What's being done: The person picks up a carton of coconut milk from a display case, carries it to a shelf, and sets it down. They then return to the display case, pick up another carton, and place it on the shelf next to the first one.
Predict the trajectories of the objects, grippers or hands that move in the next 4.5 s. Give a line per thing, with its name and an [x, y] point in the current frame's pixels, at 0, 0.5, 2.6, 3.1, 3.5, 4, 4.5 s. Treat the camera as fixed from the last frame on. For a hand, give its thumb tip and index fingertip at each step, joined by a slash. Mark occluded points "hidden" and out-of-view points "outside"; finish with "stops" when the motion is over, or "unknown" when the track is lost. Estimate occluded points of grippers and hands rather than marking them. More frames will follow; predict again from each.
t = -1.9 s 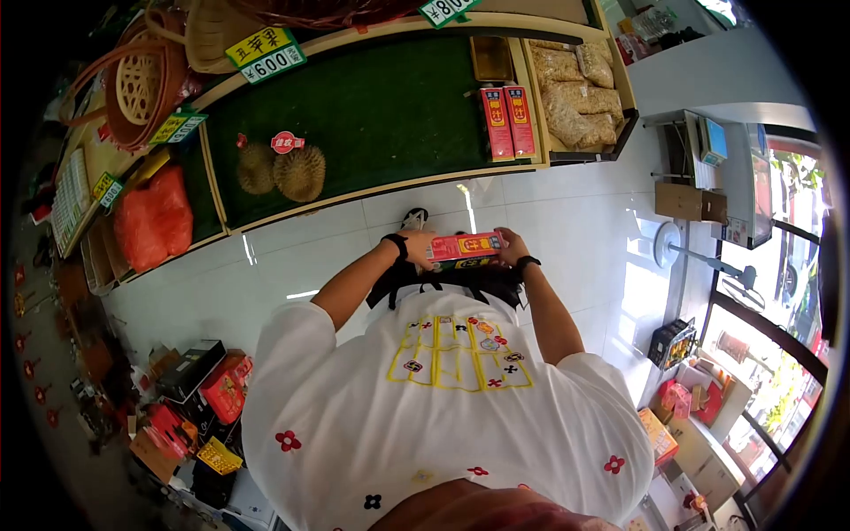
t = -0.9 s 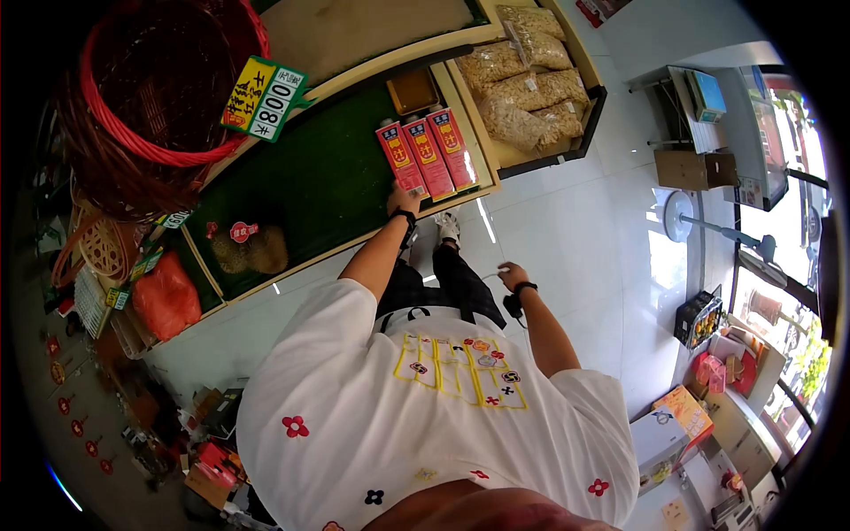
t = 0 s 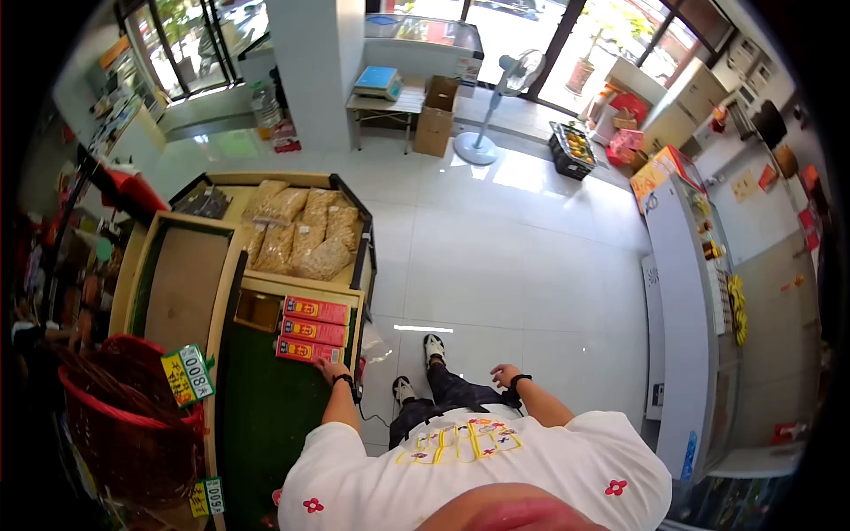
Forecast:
left hand: [333, 360]/[318, 353] [389, 395]/[386, 398] [655, 397]/[653, 398] [676, 354]/[673, 353] [659, 359]/[655, 360] [706, 326]/[705, 325] [725, 333]/[719, 325]
right hand: [496, 373]/[491, 370] [524, 397]/[523, 396] [615, 480]/[614, 479] [679, 437]/[677, 437] [709, 381]/[708, 380] [731, 344]/[733, 340] [730, 326]/[729, 327]

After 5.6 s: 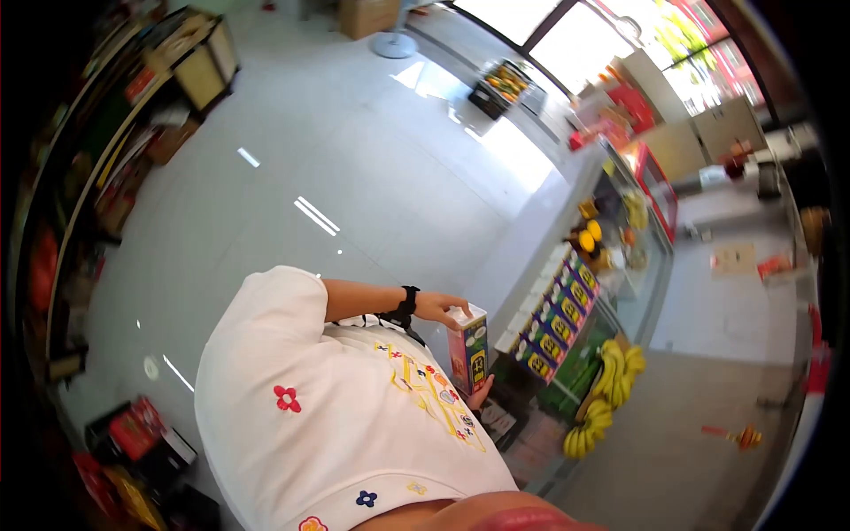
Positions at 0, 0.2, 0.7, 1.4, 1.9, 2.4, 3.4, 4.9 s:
red and blue coconut milk carton: [469, 349] [432, 309] [305, 272] [200, 155] [194, 116] [166, 95] [93, 98] [118, 96]
left hand: [457, 325]/[466, 314] [408, 284]/[409, 267] [279, 267]/[284, 273] [192, 182]/[205, 194] [186, 128]/[195, 149] [164, 107]/[172, 118] [100, 113]/[108, 112] [130, 109]/[130, 115]
right hand: [494, 370]/[474, 363] [471, 325]/[449, 322] [335, 239]/[350, 253] [204, 120]/[218, 136] [214, 95]/[226, 113] [192, 75]/[204, 90] [109, 91]/[111, 98] [149, 136]/[153, 140]

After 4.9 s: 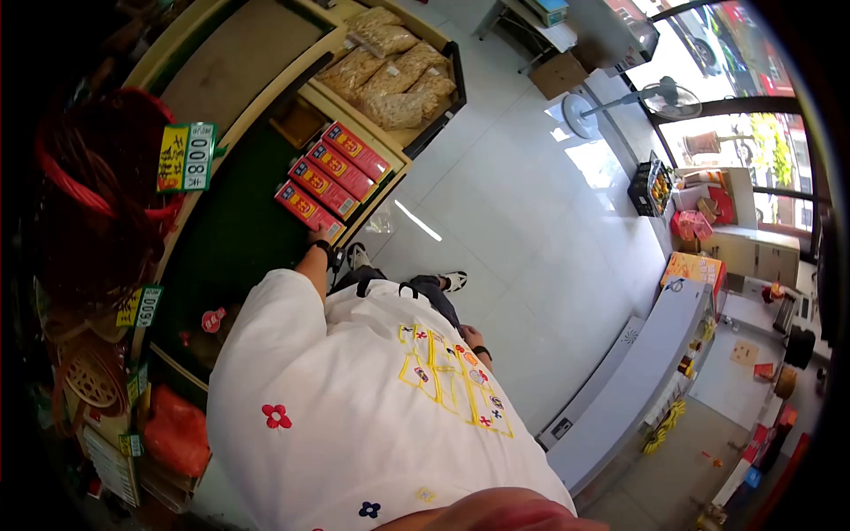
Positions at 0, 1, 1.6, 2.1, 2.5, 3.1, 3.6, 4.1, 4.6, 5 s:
left hand: [321, 216]/[316, 221] [424, 262]/[420, 261] [569, 283]/[567, 281] [570, 281]/[565, 278] [610, 339]/[607, 340] [624, 373]/[622, 372] [621, 380]/[618, 377] [638, 420]/[637, 419] [653, 420]/[649, 412] [645, 423]/[644, 414]
right hand: [463, 324]/[462, 322] [514, 348]/[511, 347] [511, 368]/[507, 367] [534, 384]/[529, 382] [586, 398]/[583, 396] [547, 422]/[545, 420] [589, 425]/[586, 424] [638, 443]/[637, 442] [657, 429]/[656, 428] [654, 428]/[649, 427]

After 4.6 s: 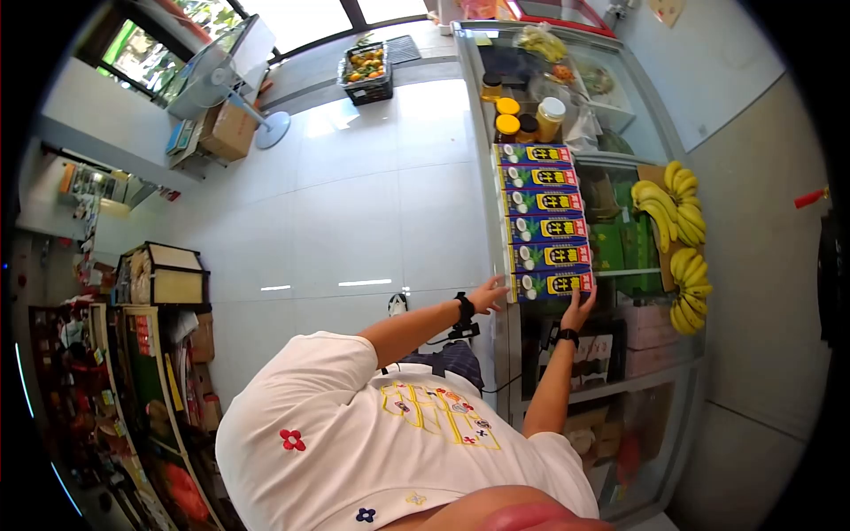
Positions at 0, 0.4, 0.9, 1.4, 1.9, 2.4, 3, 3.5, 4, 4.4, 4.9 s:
red and blue coconut milk carton: [551, 285] [555, 292] [502, 334] [382, 349] [257, 345] [174, 359] [163, 326] [149, 293] [143, 305] [133, 326] [129, 346]
left hand: [507, 287]/[499, 276] [515, 304]/[502, 288] [469, 318]/[453, 309] [340, 347]/[356, 363] [240, 380]/[262, 376] [160, 397]/[171, 391] [148, 359]/[154, 360] [133, 321]/[140, 323] [135, 330]/[139, 331] [125, 352]/[127, 347] [126, 357]/[132, 358]
right hand: [581, 285]/[597, 282] [596, 285]/[592, 290] [537, 323]/[538, 333] [398, 326]/[410, 326] [242, 304]/[261, 308] [169, 312]/[183, 323] [167, 284]/[175, 296] [158, 260]/[164, 267] [145, 274]/[153, 282] [131, 303]/[138, 309] [123, 329]/[128, 332]

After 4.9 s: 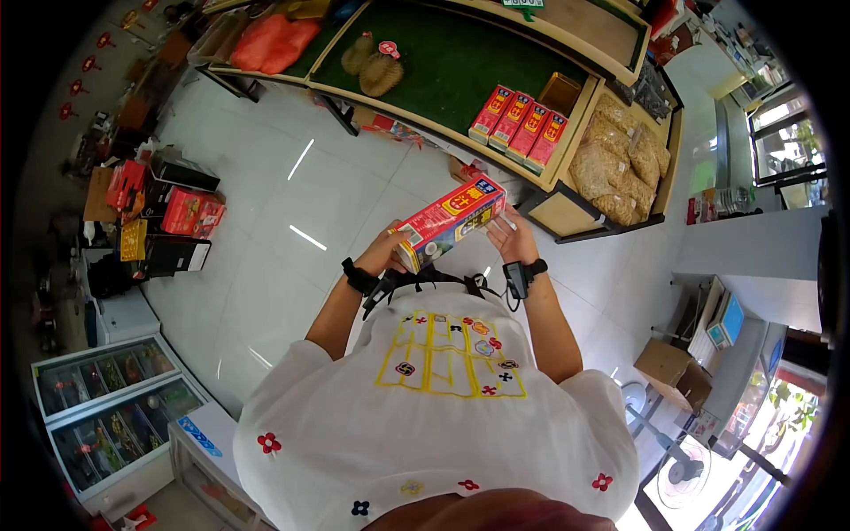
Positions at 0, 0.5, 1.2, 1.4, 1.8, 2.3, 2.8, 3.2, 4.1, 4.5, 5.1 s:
red and blue coconut milk carton: [450, 220] [473, 131] [483, 92] [475, 104] stops
left hand: [411, 229]/[414, 224] [456, 126]/[459, 139] [475, 100]/[471, 100] [466, 112]/[466, 106] [472, 110]/[469, 110] [453, 148]/[446, 153] [521, 255]/[521, 258] [539, 376]/[536, 375] [475, 501]/[473, 498] outside/[371, 529] outside
right hand: [510, 210]/[503, 201] [482, 139]/[480, 130] [508, 271]/[508, 272] [458, 310]/[456, 313] [475, 261]/[476, 264] [499, 295]/[498, 294] [454, 396]/[453, 395] [423, 411]/[422, 406] [378, 460]/[380, 455] [334, 463]/[335, 460] [309, 482]/[309, 478]

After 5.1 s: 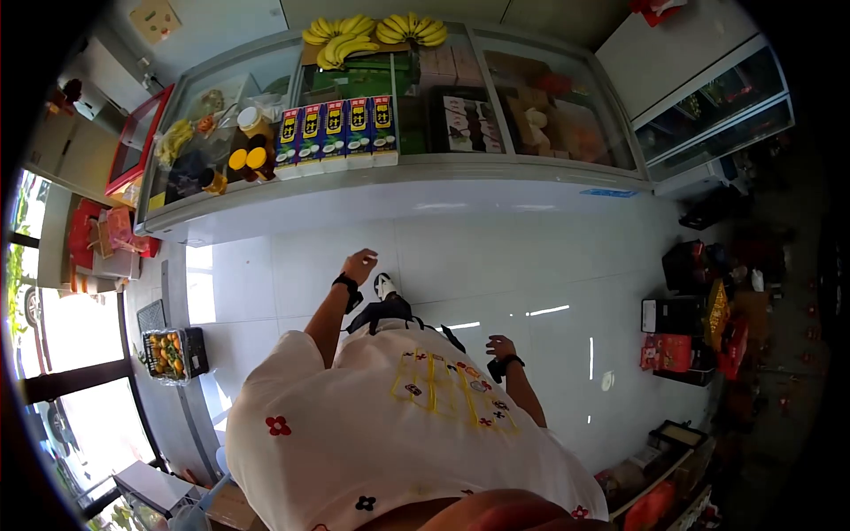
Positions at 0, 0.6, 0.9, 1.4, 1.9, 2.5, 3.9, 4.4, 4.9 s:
red and blue coconut milk carton: [384, 129] [384, 129] [384, 129] [384, 126] [428, 159] [425, 259] [390, 469] [366, 484] [382, 528]
left hand: [374, 256]/[373, 250] [399, 149]/[386, 125] [402, 151]/[388, 134] [381, 141]/[377, 152] [398, 159]/[397, 168] [415, 296]/[423, 298] [417, 487]/[418, 469] [384, 504]/[383, 489] outside/[401, 524]
right hand: [488, 340]/[488, 334] [452, 163]/[450, 160] [408, 102]/[407, 95] [391, 95]/[387, 99] [433, 132]/[435, 140] [402, 227]/[409, 234] [366, 480]/[373, 466] [340, 490]/[348, 481] outside

